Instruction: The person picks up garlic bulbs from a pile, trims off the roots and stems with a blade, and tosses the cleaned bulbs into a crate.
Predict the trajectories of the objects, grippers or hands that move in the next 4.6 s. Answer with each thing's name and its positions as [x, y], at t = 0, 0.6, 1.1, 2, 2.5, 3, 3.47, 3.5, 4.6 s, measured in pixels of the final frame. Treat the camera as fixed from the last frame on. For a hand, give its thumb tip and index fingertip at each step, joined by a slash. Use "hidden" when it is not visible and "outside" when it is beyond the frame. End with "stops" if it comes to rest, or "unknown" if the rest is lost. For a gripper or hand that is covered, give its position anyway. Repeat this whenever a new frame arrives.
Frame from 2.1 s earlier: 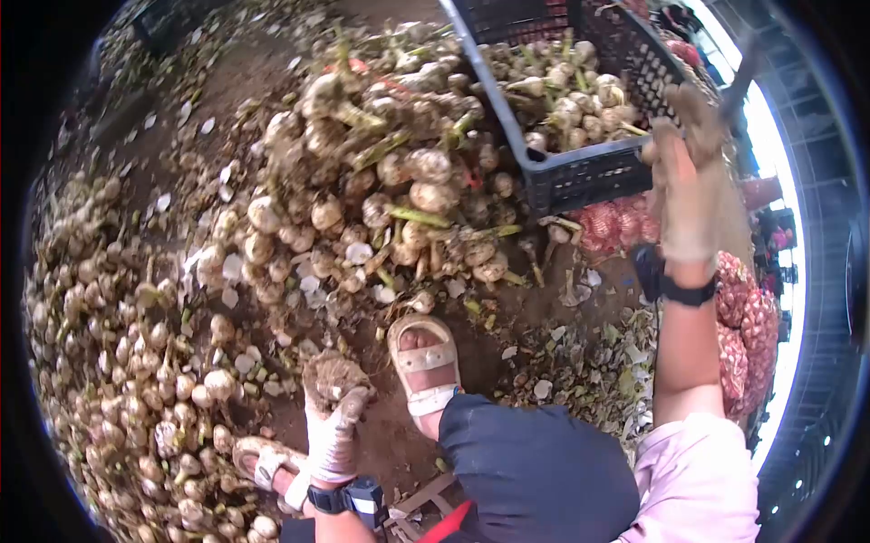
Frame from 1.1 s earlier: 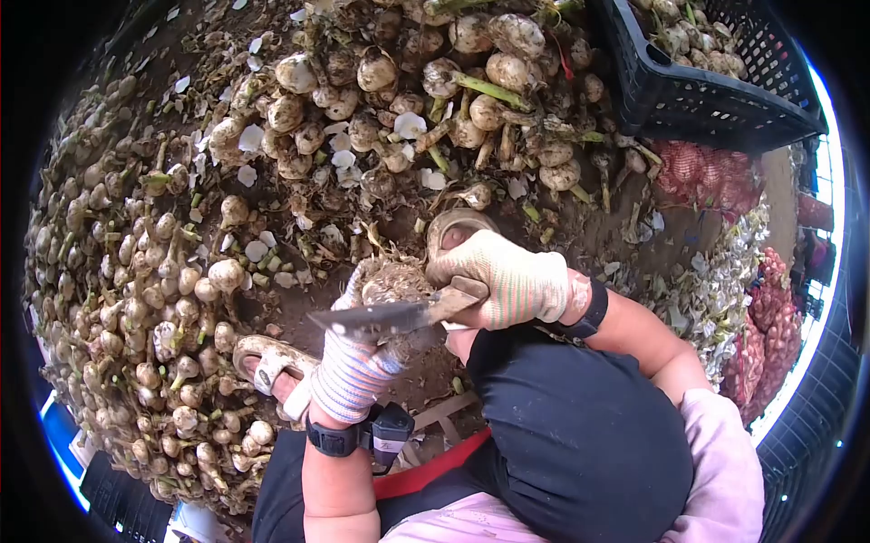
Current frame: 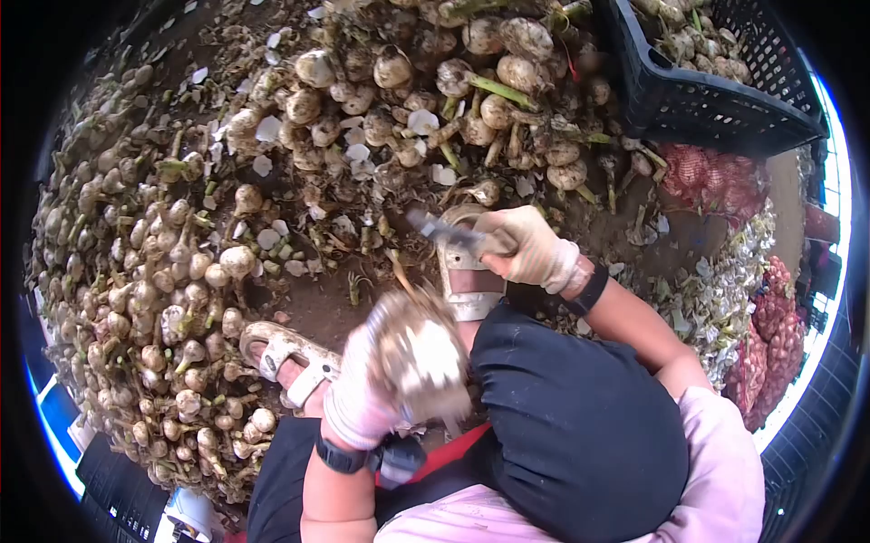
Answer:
broad metal knife: [455, 235] [443, 136] [435, 225] [453, 203] [420, 224] [386, 291] [441, 323] [439, 324] [453, 179]
muddy garlic bulb with roots: [421, 353] [427, 237] [351, 263] hidden hidden hidden hidden hidden hidden
round garlic bulb: [302, 106] [302, 106] [302, 106] [302, 106] [298, 190] [373, 245] [423, 296] [421, 299] hidden
left hand: [458, 384]/[425, 308] [388, 292]/[364, 218] [378, 259]/[368, 234] [304, 155]/[275, 130] [326, 208]/[314, 178] [399, 282]/[373, 228] [445, 336]/[427, 280] [436, 347]/[419, 287] [225, 216]/[218, 200]
right hand: [481, 258]/[472, 243] [441, 221]/[424, 227] [453, 256]/[455, 230] [459, 254]/[462, 251] [447, 254]/[449, 240] [452, 270]/[442, 244] [460, 272]/[452, 256] [461, 267]/[454, 251] [447, 254]/[450, 256]

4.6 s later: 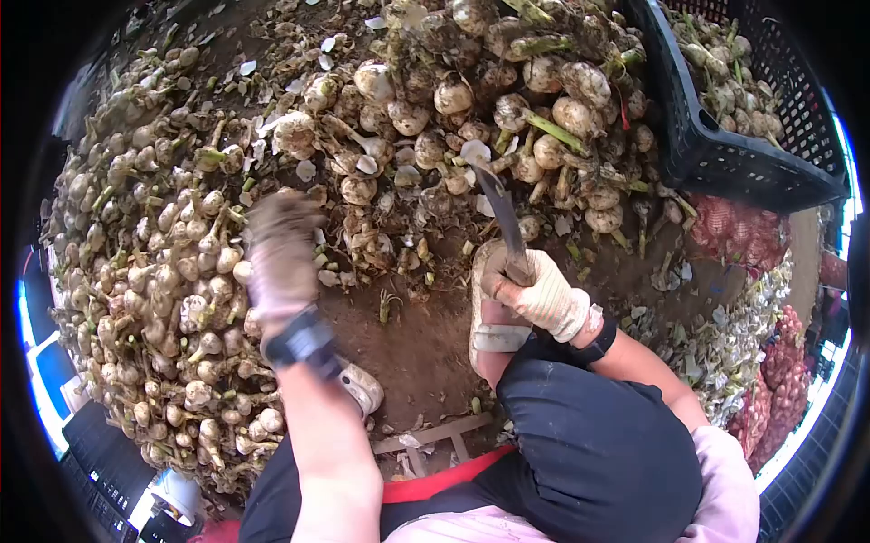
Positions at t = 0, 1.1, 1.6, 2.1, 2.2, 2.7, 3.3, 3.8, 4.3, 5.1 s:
broad metal knife: [503, 214] [425, 324] [416, 337] [463, 257] [490, 246] [528, 178] [471, 253] [504, 243] [446, 274] [496, 242]
dirt-speckled garlic bulb: [359, 189] [405, 286] [417, 296] [471, 400] [437, 361] [485, 258] [359, 310] hidden hidden hidden
brownish garlic bulb: [345, 160] [345, 160] [345, 160] [345, 160] [345, 160] [345, 160] [345, 160] [345, 160] [387, 244] [467, 391]
left hand: [270, 219]/[262, 200] [408, 320]/[399, 276] [430, 323]/[417, 282] [481, 402]/[474, 343] [479, 399]/[459, 326] [423, 310]/[414, 233] [360, 309]/[340, 278] [342, 186]/[344, 138] [410, 282]/[398, 230] [472, 404]/[456, 309]
right hand: [490, 288]/[492, 290] [487, 313]/[482, 290] [483, 318]/[485, 297] [501, 277]/[500, 263] [510, 272]/[516, 260] [488, 293]/[472, 229] [494, 281]/[499, 268] [502, 279]/[506, 277] [485, 289]/[485, 272] [515, 269]/[512, 256]

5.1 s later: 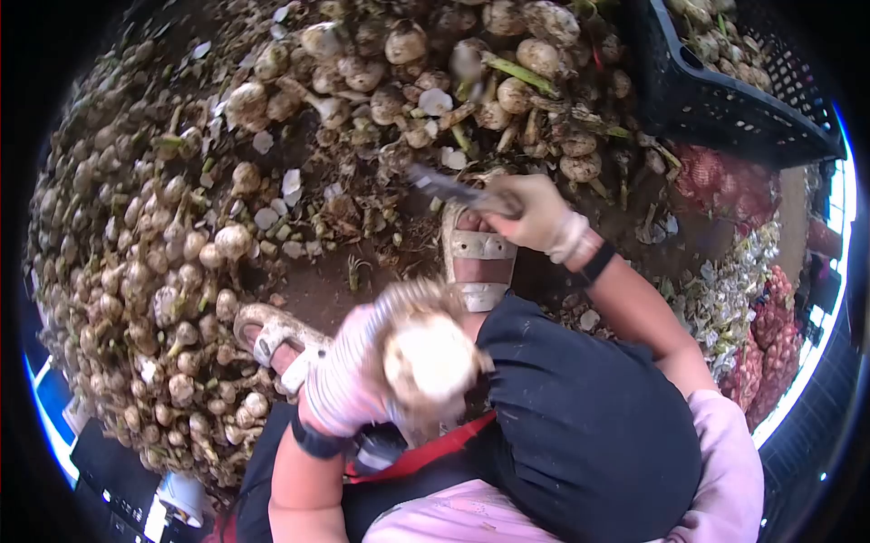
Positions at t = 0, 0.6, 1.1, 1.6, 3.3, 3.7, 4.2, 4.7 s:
broad metal knife: [462, 194] [456, 203] [465, 169] [374, 246] [457, 169] [455, 162] [403, 216] [393, 285]
brownish garlic bulb: [431, 358] [317, 289] hidden hidden hidden hidden hidden hidden
small tan garlic bulb: [246, 178] [246, 178] [246, 178] [328, 222] hidden hidden hidden hidden
white garlic bulb with long stem: [333, 111] [333, 111] [333, 111] [333, 111] [333, 111] [333, 142] [335, 205] [378, 252]
left hand: [442, 372]/[414, 266] [223, 294]/[259, 263] [231, 188]/[195, 168] [354, 273]/[331, 214] [167, 188]/[157, 159] [331, 174]/[311, 130] [354, 254]/[344, 191] [407, 290]/[375, 228]
right hand: [485, 222]/[480, 208] [456, 254]/[457, 245] [454, 249]/[458, 244] [426, 249]/[423, 226] [451, 237]/[462, 237] [447, 228]/[459, 230] [446, 241]/[446, 216] [447, 265]/[438, 238]

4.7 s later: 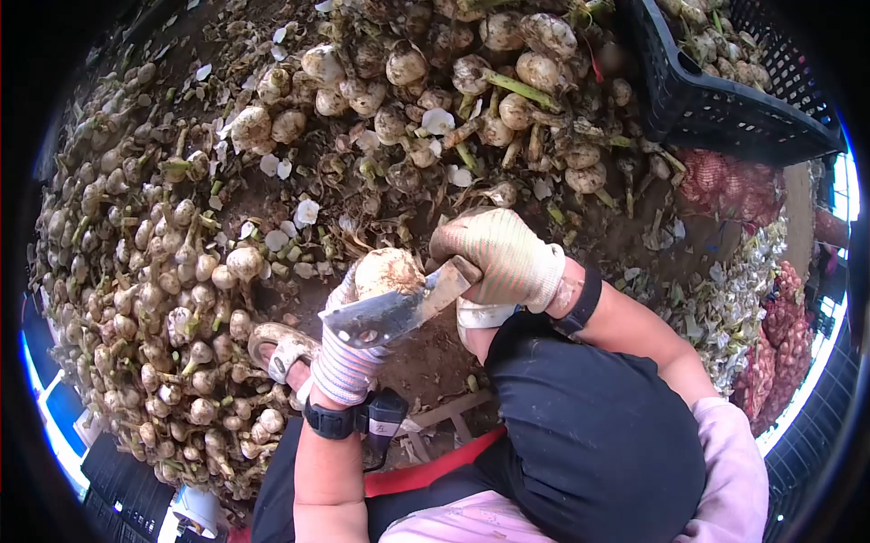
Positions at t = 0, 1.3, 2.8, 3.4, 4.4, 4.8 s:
broad metal knife: [404, 307] [480, 184] [448, 198] [434, 213] [379, 285] [423, 324]
large garlic bulb with green stem: [252, 128] [252, 128] [451, 401] [322, 339] hidden hidden
pale garlic bulb: hidden hidden [294, 189] [294, 189] [373, 254] [413, 290]
left hand: [417, 313]/[384, 253] [177, 190]/[143, 173] [451, 419]/[449, 318] [228, 302]/[256, 278] [390, 291]/[388, 252] [448, 334]/[427, 270]
right hand: [456, 286]/[445, 260] [463, 258]/[466, 258] [477, 233]/[472, 224] [451, 263]/[451, 259] [451, 274]/[438, 256] [467, 279]/[449, 260]

